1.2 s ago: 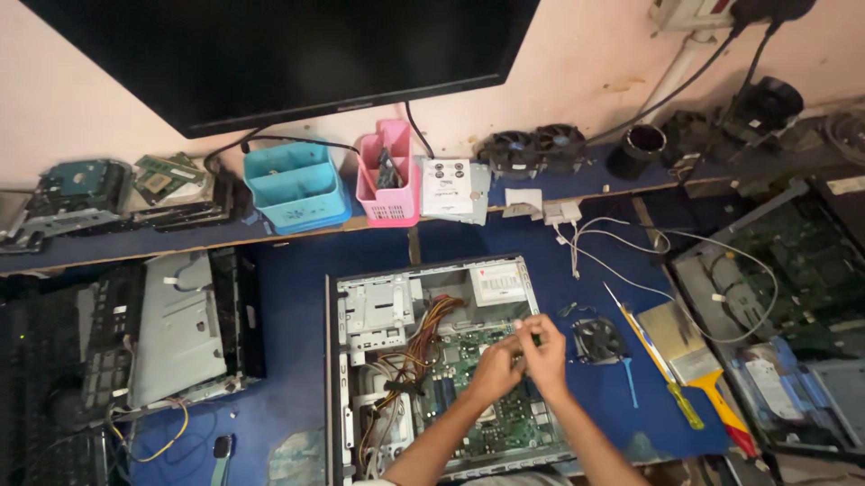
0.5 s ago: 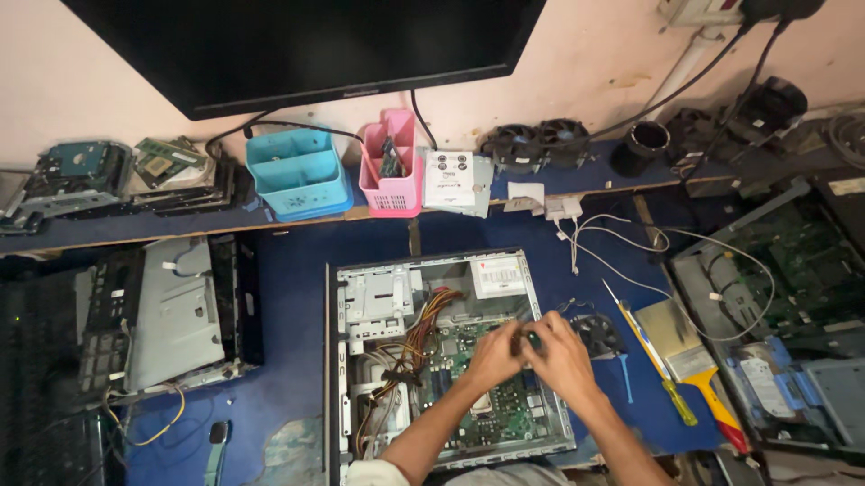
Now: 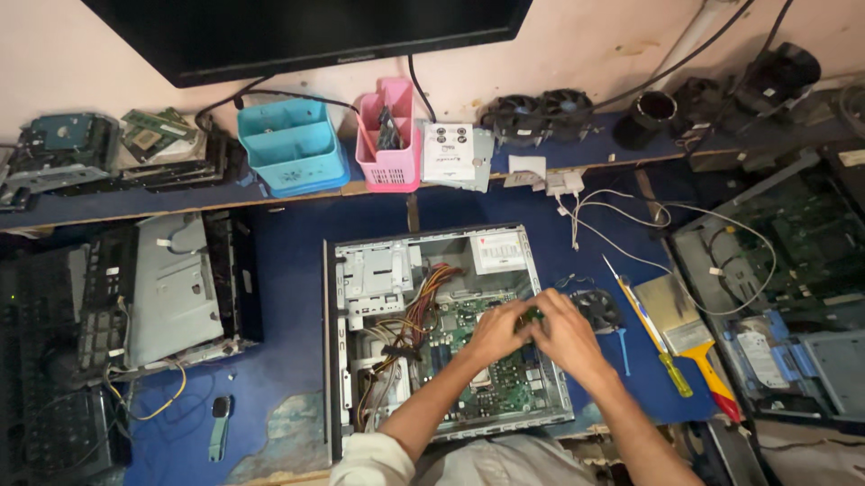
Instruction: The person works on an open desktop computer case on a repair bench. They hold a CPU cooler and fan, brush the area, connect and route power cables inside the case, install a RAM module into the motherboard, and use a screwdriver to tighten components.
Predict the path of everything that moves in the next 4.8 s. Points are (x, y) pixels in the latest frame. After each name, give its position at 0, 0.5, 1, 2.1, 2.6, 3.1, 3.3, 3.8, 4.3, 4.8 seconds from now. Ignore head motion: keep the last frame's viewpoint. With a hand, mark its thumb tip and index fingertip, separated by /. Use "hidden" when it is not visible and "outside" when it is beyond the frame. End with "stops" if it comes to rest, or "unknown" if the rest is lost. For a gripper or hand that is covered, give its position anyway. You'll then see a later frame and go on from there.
left hand: (531, 327)/(531, 305) (532, 325)/(534, 309) (533, 319)/(536, 305) outside outside (527, 327)/(532, 300) (530, 326)/(527, 308) (528, 332)/(524, 311) (523, 330)/(523, 311) (498, 323)/(504, 314)

